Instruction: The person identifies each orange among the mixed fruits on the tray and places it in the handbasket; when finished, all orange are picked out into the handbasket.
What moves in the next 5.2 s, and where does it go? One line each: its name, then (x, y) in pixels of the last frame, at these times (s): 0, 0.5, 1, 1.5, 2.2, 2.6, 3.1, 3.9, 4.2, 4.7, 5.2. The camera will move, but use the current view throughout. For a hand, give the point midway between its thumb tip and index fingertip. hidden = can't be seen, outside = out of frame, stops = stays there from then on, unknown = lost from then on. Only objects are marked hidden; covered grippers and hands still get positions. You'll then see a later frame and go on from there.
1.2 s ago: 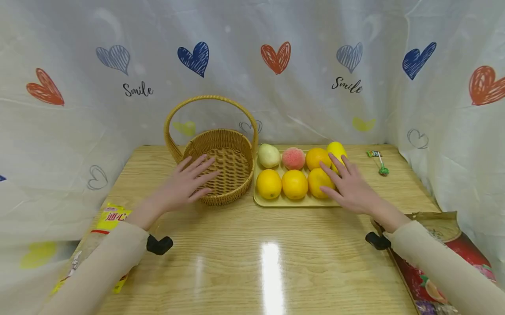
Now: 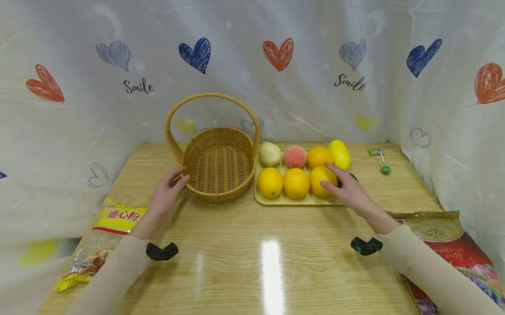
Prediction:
orange: (322, 181) (321, 181) (325, 176) (321, 160) (281, 159) (236, 154) (228, 153) stops
right hand: (322, 172) (315, 176) (321, 169) (322, 150) (277, 149) (228, 143) (220, 143) (218, 145) (215, 146) (261, 154) (304, 163)

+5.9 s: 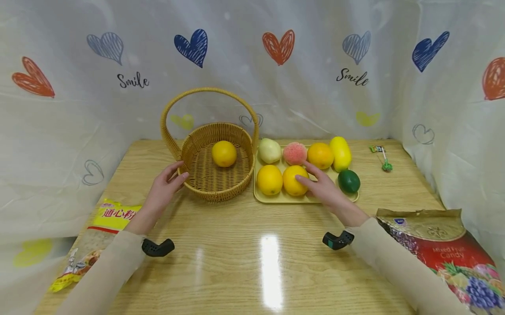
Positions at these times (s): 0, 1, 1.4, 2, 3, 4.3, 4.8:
orange: (295, 180) (303, 182) (304, 183) (303, 183) (255, 159) (220, 175) (212, 176)
right hand: (297, 168) (299, 174) (298, 175) (297, 174) (251, 149) (209, 167) (201, 168)

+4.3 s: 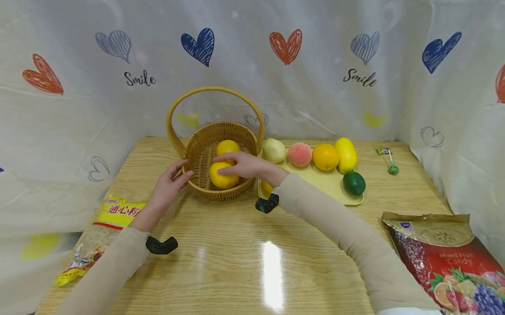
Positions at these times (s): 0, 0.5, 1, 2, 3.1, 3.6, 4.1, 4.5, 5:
orange: (224, 174) (216, 175) (214, 164) (215, 162) stops
orange: (267, 186) (267, 186) (267, 186) (267, 186) (267, 186) (267, 186) (275, 177) (274, 176) (279, 178)
right hand: (214, 167) (206, 167) (204, 157) (211, 152) (292, 177) (283, 174) (277, 172) (274, 172) (279, 174)

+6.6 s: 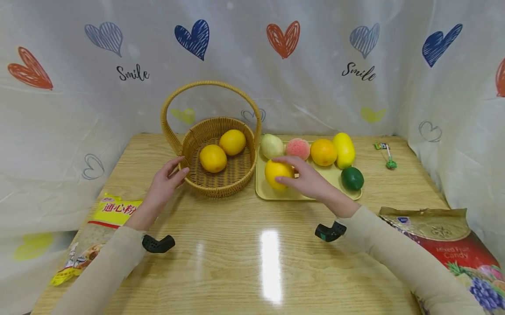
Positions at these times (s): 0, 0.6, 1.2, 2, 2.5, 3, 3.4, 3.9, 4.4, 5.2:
orange: (279, 173) (252, 153) (226, 167) (218, 168) (212, 169) stops
right hand: (271, 169) (246, 145) (216, 158) (209, 161) (204, 161) (243, 150) (321, 136) (336, 136) (328, 139) (319, 147)

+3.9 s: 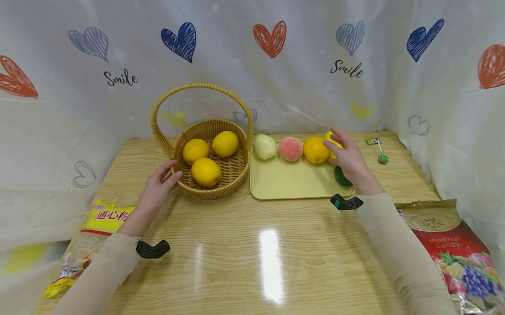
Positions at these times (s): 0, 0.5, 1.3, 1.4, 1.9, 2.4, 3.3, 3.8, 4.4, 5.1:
orange: (316, 150) (316, 150) (314, 150) (314, 150) (313, 154) (312, 156) (310, 142) (274, 151) (237, 149) (223, 157)
right hand: (326, 133) (319, 137) (311, 145) (310, 146) (310, 148) (308, 148) (304, 136) (267, 144) (230, 139) (213, 149)

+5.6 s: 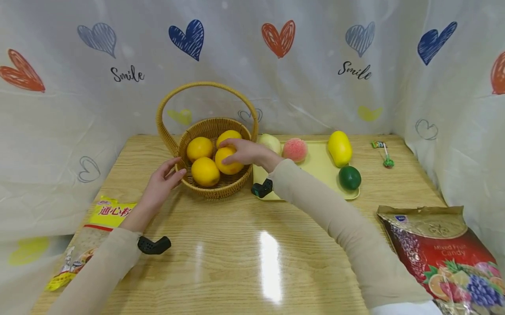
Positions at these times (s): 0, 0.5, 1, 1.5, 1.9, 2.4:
right hand: (218, 154) (215, 155) (216, 157) (222, 151) (235, 152) (259, 167)

